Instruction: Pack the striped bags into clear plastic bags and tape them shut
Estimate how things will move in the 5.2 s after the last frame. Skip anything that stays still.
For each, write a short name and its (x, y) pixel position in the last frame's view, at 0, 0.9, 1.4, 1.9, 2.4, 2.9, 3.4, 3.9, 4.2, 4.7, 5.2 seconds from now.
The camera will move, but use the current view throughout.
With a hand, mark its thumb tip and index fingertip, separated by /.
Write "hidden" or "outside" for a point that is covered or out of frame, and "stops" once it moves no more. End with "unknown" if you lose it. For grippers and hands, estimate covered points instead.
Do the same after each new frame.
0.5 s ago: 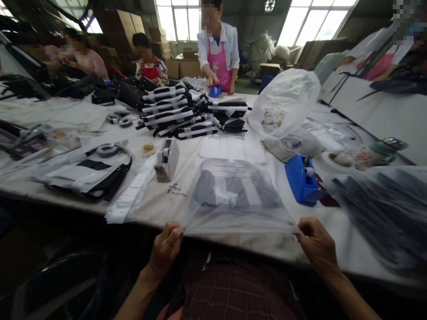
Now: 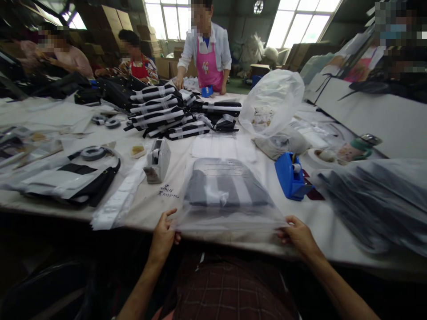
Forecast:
left hand: (180, 220)/(177, 211) (228, 227)/(236, 218) (226, 223)/(228, 223) (189, 219)/(194, 218) (178, 205)/(179, 208) (182, 194)/(180, 198) (183, 190)/(184, 193) (227, 215)/(229, 199) (232, 222)/(230, 199) (232, 217)/(232, 198) (230, 214)/(231, 198)
right hand: (276, 224)/(282, 224) (284, 230)/(288, 219) (257, 219)/(252, 224) (280, 220)/(276, 218) (277, 208)/(276, 209) (264, 200)/(265, 205) (264, 200)/(265, 206) (265, 199)/(266, 206) (265, 200)/(267, 193) (291, 201)/(288, 195) (304, 175)/(304, 180)

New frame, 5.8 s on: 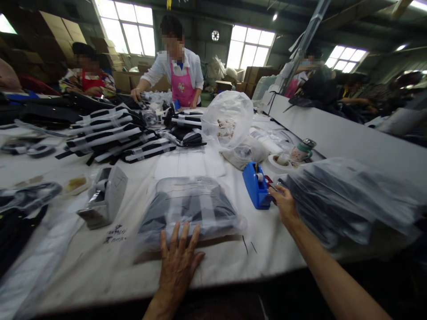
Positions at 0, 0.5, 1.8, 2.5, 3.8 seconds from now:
left hand: (198, 247)/(199, 227) (201, 248)/(200, 227) (206, 254)/(199, 228) (205, 253)/(200, 228) (214, 246)/(208, 225)
right hand: (270, 189)/(275, 188) (271, 205)/(282, 207) (201, 217)/(205, 220) (205, 227)/(207, 220) (200, 181)/(201, 175)

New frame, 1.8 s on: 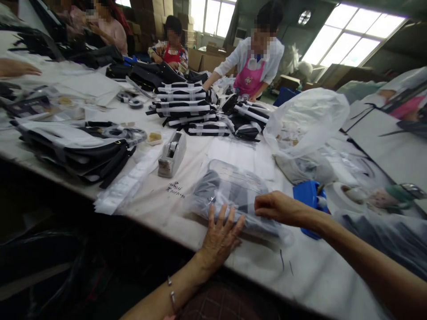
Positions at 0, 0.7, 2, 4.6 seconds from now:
left hand: (242, 242)/(245, 218) (241, 241)/(244, 218) (252, 241)/(253, 219) unknown
right hand: (255, 210)/(258, 214) (248, 219)/(251, 214) (257, 175)/(256, 169) unknown

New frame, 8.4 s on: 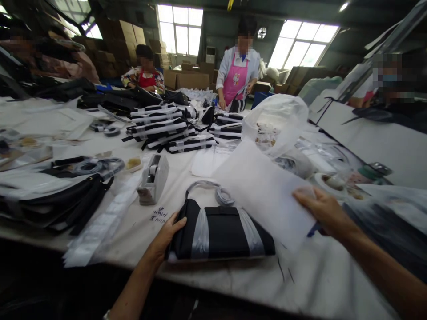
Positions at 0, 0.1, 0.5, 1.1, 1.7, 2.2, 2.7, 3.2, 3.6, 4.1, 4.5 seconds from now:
black handbag with wrapped straps: (222, 231) (221, 232) (216, 228) (213, 223) (226, 230) (229, 237) (228, 237) (229, 241) (230, 247) (227, 245) (229, 241)
white wrapping sheet: (264, 191) (280, 164) (202, 145) (128, 109) (79, 152) stops
small clear plastic packet: hidden hidden hidden hidden hidden hidden hidden (294, 165) (238, 225) (208, 241) (209, 236)
left hand: (188, 216)/(188, 207) (187, 215)/(187, 208) (185, 227)/(182, 213) (185, 229)/(181, 214) (193, 216)/(190, 205) (192, 224)/(190, 211) (188, 223)/(185, 214) (191, 224)/(188, 212) (194, 225)/(192, 212) stops
right hand: (292, 194)/(291, 192) (305, 177)/(306, 169) (220, 151)/(221, 147) (163, 138)/(162, 125) (244, 210)/(243, 197) (263, 209)/(260, 210) (282, 165)/(284, 163) (293, 163)/(289, 162) (243, 215)/(234, 216) (211, 244)/(206, 245) (211, 225)/(208, 221)

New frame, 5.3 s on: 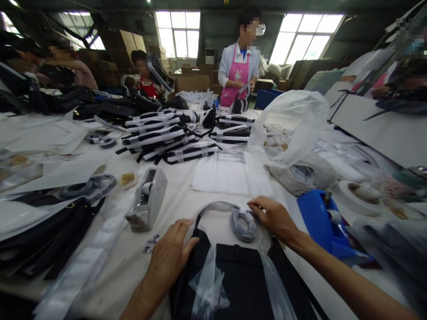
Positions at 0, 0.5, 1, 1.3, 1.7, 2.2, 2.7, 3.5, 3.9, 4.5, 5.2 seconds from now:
black handbag with wrapped straps: (237, 280) (237, 267) stops
left hand: (194, 238)/(195, 222) (222, 186)/(223, 190) (221, 176)/(222, 178) (227, 180)/(227, 183) (227, 187)/(225, 184) (227, 179)/(228, 181) (232, 187)/(230, 188) (228, 189)/(229, 192) (232, 191)/(229, 190) (229, 188)/(228, 189) (229, 191)/(230, 192)
right hand: (250, 206)/(247, 207) (243, 190)/(241, 194) (239, 182)/(238, 184) (235, 185)/(237, 185) (236, 188)/(237, 189) (234, 184)/(237, 185) (240, 189)/(238, 191) (240, 190)/(239, 193) (237, 190)/(235, 192) (233, 189)/(231, 192) (242, 197)/(240, 195)

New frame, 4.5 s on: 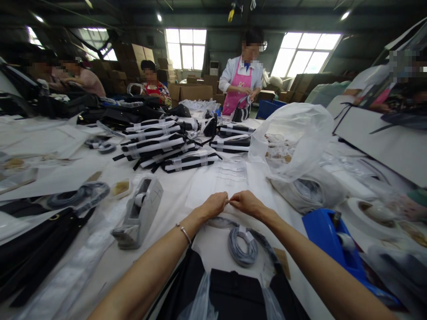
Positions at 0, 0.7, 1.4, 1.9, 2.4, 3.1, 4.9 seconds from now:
black handbag with wrapped straps: (235, 296) (235, 296) (235, 296) (235, 296) (235, 296) outside outside
clear plastic bag with printed text: (228, 181) (229, 182) (232, 186) (236, 186) (231, 191) (232, 229) outside
left hand: (228, 201)/(227, 202) (228, 205)/(229, 206) (190, 187)/(190, 189) (211, 200)/(200, 208) (206, 223)/(211, 216) (189, 224)/(189, 226) outside
right hand: (232, 203)/(230, 207) (241, 213)/(240, 210) (277, 212)/(286, 214) (275, 207)/(281, 210) (257, 217)/(262, 217) (295, 286)/(286, 282) unknown

